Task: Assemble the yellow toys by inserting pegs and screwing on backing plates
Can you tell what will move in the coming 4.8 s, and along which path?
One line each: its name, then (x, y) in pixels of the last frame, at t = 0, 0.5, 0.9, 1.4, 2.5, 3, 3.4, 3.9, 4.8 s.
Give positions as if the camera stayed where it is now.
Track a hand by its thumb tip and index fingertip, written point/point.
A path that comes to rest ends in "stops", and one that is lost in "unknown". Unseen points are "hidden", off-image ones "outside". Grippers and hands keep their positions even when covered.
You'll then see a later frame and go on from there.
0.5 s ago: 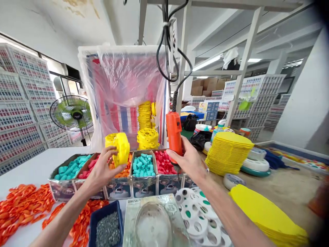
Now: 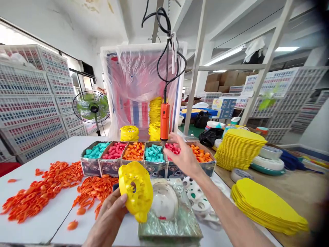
yellow duck toy shell: (136, 190) (162, 184) (163, 192) (163, 206) (132, 217) (141, 221) (147, 226) (147, 234) (148, 233)
left hand: (126, 192)/(133, 185) (139, 206)/(135, 197) (147, 208)/(144, 199) (141, 201)/(140, 190) (129, 217)/(125, 207) (130, 209)/(131, 203) (133, 212)/(136, 207) (135, 217)/(135, 213) (135, 217)/(136, 214)
right hand: (163, 154)/(166, 136) (173, 192)/(169, 183) (183, 201)/(178, 192) (171, 233)/(165, 210) outside (179, 228)/(176, 226) (184, 222)/(181, 220) (200, 200)/(196, 195) (202, 193)/(203, 183)

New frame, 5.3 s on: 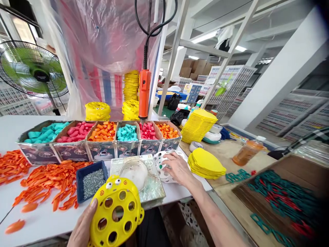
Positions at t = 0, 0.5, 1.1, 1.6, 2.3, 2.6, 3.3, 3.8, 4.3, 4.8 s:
yellow duck toy shell: (117, 211) (119, 207) (124, 201) (123, 202) (128, 206) (129, 208) (124, 200) (124, 199) (131, 211) (133, 200)
white perforated plate with green center: (164, 161) (167, 154) (147, 210) (136, 214) (140, 231) (141, 233) (131, 210) (130, 207) (134, 223) (130, 215)
left hand: (105, 201)/(106, 196) (106, 197)/(108, 192) (113, 189)/(117, 182) (130, 203)/(126, 190) (135, 217)/(129, 195) (135, 218)/(130, 201) (122, 196)/(117, 184) (122, 193)/(117, 184) (122, 204)/(116, 187) (133, 216)/(117, 180)
right hand: (164, 168)/(161, 166) (180, 154)/(178, 150) (154, 184)/(150, 180) (135, 198)/(123, 188) (146, 204)/(143, 198) (144, 205)/(141, 199) (137, 224)/(139, 191) (137, 217)/(137, 187) (147, 195)/(142, 180) (146, 192)/(141, 184)

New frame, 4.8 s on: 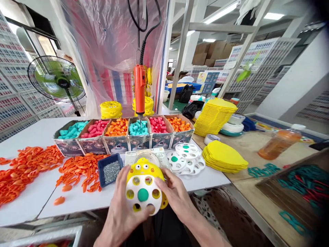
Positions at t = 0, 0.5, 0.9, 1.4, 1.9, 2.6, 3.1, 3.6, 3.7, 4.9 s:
yellow duck toy shell: (145, 185) (143, 182) (143, 180) (142, 180) (146, 179) (142, 182) (136, 194) (104, 228) (94, 237) outside
white perforated plate with green center: (143, 195) (137, 190) (139, 184) (142, 185) (146, 186) (142, 187) (135, 199) (103, 240) outside outside
left hand: (147, 199)/(131, 168) (144, 201)/(138, 169) (147, 202)/(125, 163) (138, 193)/(127, 170) (132, 186)/(128, 172) (127, 185)/(128, 178) (123, 191)/(125, 181) (94, 222)/(102, 199) (83, 234)/(93, 211) (60, 238)/(75, 219)
right hand: (157, 178)/(153, 172) (152, 183)/(149, 173) (156, 179)/(153, 168) (158, 180)/(156, 166) (161, 179)/(158, 165) (159, 185)/(157, 176) (155, 190)/(152, 179) (124, 195)/(122, 189) (110, 188)/(108, 186) (72, 189)/(74, 190)

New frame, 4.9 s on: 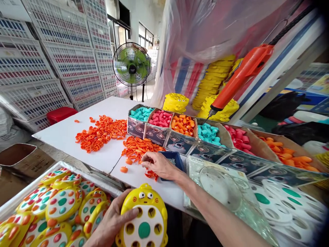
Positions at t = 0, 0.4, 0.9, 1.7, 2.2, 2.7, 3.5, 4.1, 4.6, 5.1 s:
yellow duck toy shell: (144, 221) (152, 225) (156, 226) (156, 239) (154, 231) (140, 237) (140, 233) (140, 230) (153, 228) (155, 230)
white perforated plate with green center: (144, 230) (154, 234) (158, 240) outside (153, 242) outside (140, 245) (140, 239) (155, 232) (157, 237)
orange plastic crest piece: (146, 165) (151, 175) (161, 194) (161, 199) (158, 190) (145, 203) (143, 196) (142, 191) (149, 186) (150, 188)
orange plastic beak piece: hidden hidden hidden hidden hidden hidden (131, 155) (145, 175) (152, 198) (155, 201)
left hand: (140, 208)/(142, 193) (151, 212)/(149, 199) (157, 223)/(155, 201) (151, 231)/(154, 207) (148, 222)/(149, 196) (135, 230)/(136, 207) unknown
right hand: (142, 165)/(141, 166) (150, 189)/(149, 193) (158, 199)/(155, 195) (163, 203)/(157, 203) (159, 192)/(151, 190) (139, 170)/(135, 166) (132, 158)/(130, 158) (140, 181)/(143, 175) (148, 201)/(150, 199) (152, 202)/(153, 202)

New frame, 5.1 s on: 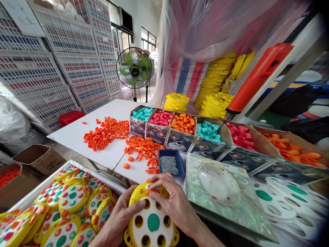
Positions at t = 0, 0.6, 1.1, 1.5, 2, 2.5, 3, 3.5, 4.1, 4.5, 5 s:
yellow duck toy shell: (152, 217) (151, 218) (152, 219) (150, 218) (140, 217) (133, 212) (131, 204) (126, 195) (134, 190) (141, 217) (146, 218)
white perforated plate with green center: (153, 222) (152, 224) (154, 227) (151, 225) (141, 223) (134, 218) (132, 207) (127, 196) (138, 192) (144, 220) (150, 219)
orange plastic crest piece: (148, 180) (150, 182) (152, 184) (151, 183) (142, 184) (134, 181) (129, 174) (119, 168) (114, 174) (116, 194) (119, 231)
orange plastic beak piece: (152, 191) (151, 194) (154, 196) (152, 196) (143, 195) (135, 191) (129, 182) (120, 176) (119, 181) (120, 218) (128, 232)
orange plastic foot piece: (131, 159) (131, 159) (131, 159) (131, 159) (131, 159) (132, 156) (134, 152) (137, 149) (150, 157) (143, 172) (155, 177)
left hand: (147, 200)/(145, 189) (147, 201)/(147, 193) (148, 204)/(148, 192) (147, 204)/(147, 193) (137, 204)/(138, 191) (129, 200)/(129, 186) (127, 191)/(125, 182) (120, 188)/(117, 179) (119, 191)/(122, 175) (123, 208)/(135, 188) (143, 206)/(146, 192)
right hand: (149, 192)/(150, 192) (151, 193)/(146, 196) (151, 196)/(152, 181) (149, 196)/(149, 180) (140, 167)/(136, 161) (130, 161)/(128, 162) (130, 159)/(127, 160) (135, 151)/(134, 149) (149, 159)/(149, 156) (143, 176)/(140, 171) (155, 181)/(151, 174)

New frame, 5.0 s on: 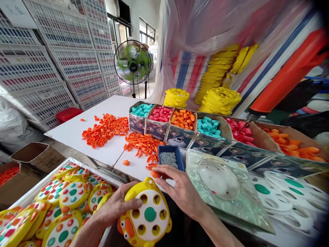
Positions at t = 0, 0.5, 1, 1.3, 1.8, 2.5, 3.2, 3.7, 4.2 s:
yellow duck toy shell: (147, 213) (149, 215) (149, 216) (150, 217) (152, 219) (153, 221) (154, 222) (155, 227) (158, 222)
white perforated plate with green center: (150, 214) (154, 216) (155, 218) (157, 219) (157, 222) (159, 227) (159, 231) (160, 235) (160, 232)
orange plastic crest piece: (120, 227) (122, 231) (123, 232) (124, 232) (124, 233) (125, 235) (125, 233) (126, 237) (131, 228)
orange plastic beak piece: (129, 228) (132, 231) (134, 232) (134, 232) (135, 234) (136, 236) (135, 237) (135, 242) (139, 234)
orange plastic foot piece: (156, 174) (154, 185) (156, 188) (158, 188) (161, 191) (164, 195) (166, 200) (168, 204) (164, 199)
left hand: (144, 202)/(147, 188) (148, 204)/(150, 189) (150, 206)/(151, 192) (151, 207)/(151, 192) (153, 211)/(155, 192) (156, 215)/(158, 200) (155, 222)/(156, 205) (156, 223)/(156, 210) (153, 217)/(155, 200)
right hand: (156, 178)/(151, 170) (155, 190)/(149, 182) (158, 192)/(153, 187) (159, 192)/(153, 188) (162, 194)/(158, 189) (165, 199)/(160, 191) (163, 206)/(163, 193) (163, 212)/(161, 202) (162, 208)/(159, 190)

